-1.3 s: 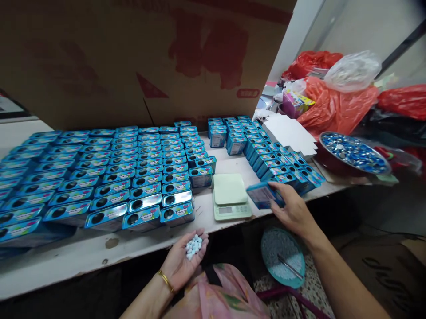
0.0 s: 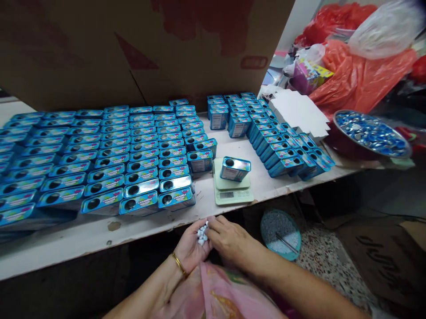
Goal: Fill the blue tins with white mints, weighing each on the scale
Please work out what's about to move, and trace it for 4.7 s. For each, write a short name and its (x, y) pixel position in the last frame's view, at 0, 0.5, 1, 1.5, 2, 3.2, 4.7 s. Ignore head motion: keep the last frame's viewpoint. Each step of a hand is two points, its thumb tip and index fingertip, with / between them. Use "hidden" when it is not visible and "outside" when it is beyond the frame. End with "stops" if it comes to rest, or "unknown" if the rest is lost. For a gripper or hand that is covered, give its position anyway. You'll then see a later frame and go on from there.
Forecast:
handful of white mints: (202, 234) (208, 197) (207, 208) (208, 237) (208, 224) (205, 230) (205, 232)
left hand: (199, 221)/(203, 220) (200, 188)/(205, 186) (200, 198)/(206, 195) (203, 221)/(207, 223) (201, 209)/(211, 206) (201, 219)/(211, 215) (199, 215)/(207, 215)
right hand: (204, 243)/(197, 236) (217, 186)/(211, 183) (223, 169)/(214, 167) (207, 239)/(203, 235) (217, 204)/(209, 202) (203, 244)/(196, 240) (203, 235)/(196, 230)

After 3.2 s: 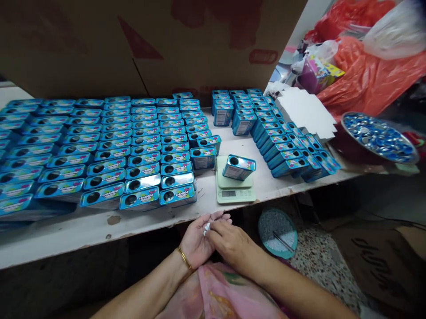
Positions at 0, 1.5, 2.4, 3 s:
right hand: (205, 243)/(198, 238) (205, 234)/(198, 229) (206, 233)/(195, 225) (219, 210)/(213, 208)

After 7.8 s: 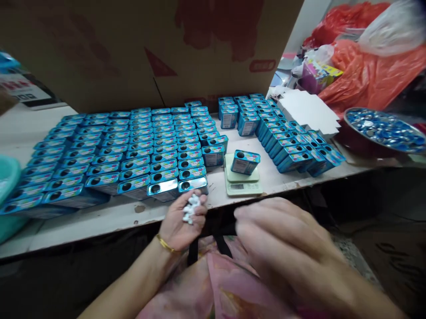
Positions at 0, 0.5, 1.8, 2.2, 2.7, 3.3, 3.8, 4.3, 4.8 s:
handful of white mints: (191, 208) (217, 217) (225, 180) (217, 207) (220, 197) (218, 197) (217, 212) (220, 199) (222, 182)
left hand: (184, 195)/(187, 195) (214, 206)/(219, 203) (217, 172)/(221, 170) (215, 194)/(220, 191) (213, 190)/(215, 187) (211, 189)/(215, 187) (216, 201)/(221, 198) (215, 189)/(218, 189) (214, 175)/(219, 172)
right hand: (250, 252)/(235, 234) (217, 228)/(208, 218) (233, 152)/(227, 148) (215, 212)/(208, 205) (219, 188)/(211, 184) (221, 186)/(213, 179) (217, 218)/(210, 211) (217, 198)/(212, 197) (230, 152)/(226, 150)

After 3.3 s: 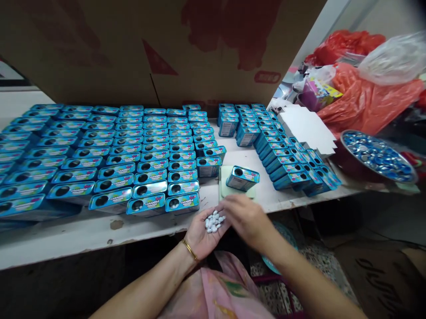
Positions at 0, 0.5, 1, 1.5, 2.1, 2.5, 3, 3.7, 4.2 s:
handful of white mints: (214, 222) (212, 240) (216, 224) (219, 205) (208, 246) (212, 246) (208, 245) (210, 245) (212, 245)
left hand: (206, 211)/(211, 209) (211, 225)/(217, 222) (211, 212)/(214, 212) (211, 195)/(217, 192) (208, 234)/(210, 235) (207, 234)/(212, 235) (203, 233)/(208, 233) (206, 234)/(210, 233) (208, 234)/(212, 234)
right hand: (219, 213)/(211, 204) (211, 246)/(203, 237) (214, 226)/(208, 223) (231, 172)/(227, 170) (204, 264)/(201, 256) (226, 228)/(218, 224) (235, 177)/(228, 175) (218, 241)/(210, 236) (213, 255)/(208, 249)

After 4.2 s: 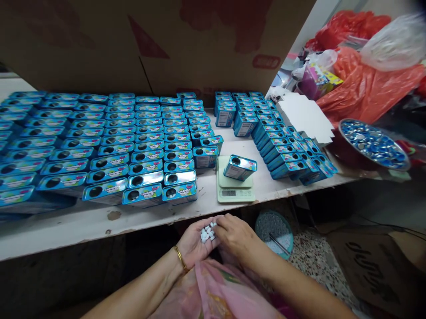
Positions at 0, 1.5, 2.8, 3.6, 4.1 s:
blue mint tin: (240, 168) (239, 167) (219, 127) stops
blue mint tin: (225, 115) (225, 115) (221, 105) (241, 163) (241, 163)
handful of white mints: (208, 232) (202, 230) (184, 228) (205, 224) (210, 231)
left hand: (204, 222)/(209, 222) (199, 222)/(204, 218) (182, 215)/(186, 216) (201, 214)/(207, 213) (205, 219)/(212, 219)
right hand: (210, 242)/(205, 236) (232, 175)/(236, 152) (217, 106)/(214, 108) (234, 186)/(227, 178) (221, 233)/(214, 229)

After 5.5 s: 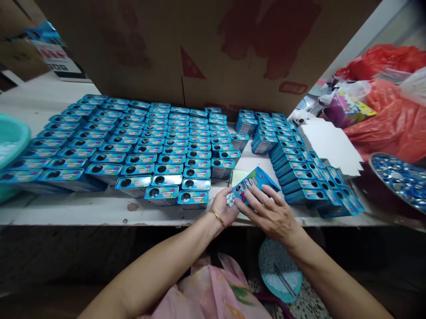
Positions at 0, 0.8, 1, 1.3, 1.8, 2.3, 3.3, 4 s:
blue mint tin: (254, 187) (260, 186) (267, 179) (259, 181) stops
handful of white mints: (230, 199) (234, 192) (231, 192) (218, 221) (199, 238) (198, 237) (200, 237) (206, 235)
left hand: (227, 190)/(235, 187) (226, 185)/(228, 184) (224, 185)/(226, 185) (210, 212)/(215, 211) (193, 228)/(198, 225) (193, 226)/(196, 223) (194, 226)/(198, 223) (202, 227)/(207, 226)
right hand: (242, 212)/(226, 207) (263, 192)/(257, 180) (260, 187)/(266, 174) (257, 187)/(265, 175) (210, 192)/(209, 193) (211, 207)/(210, 205) unknown

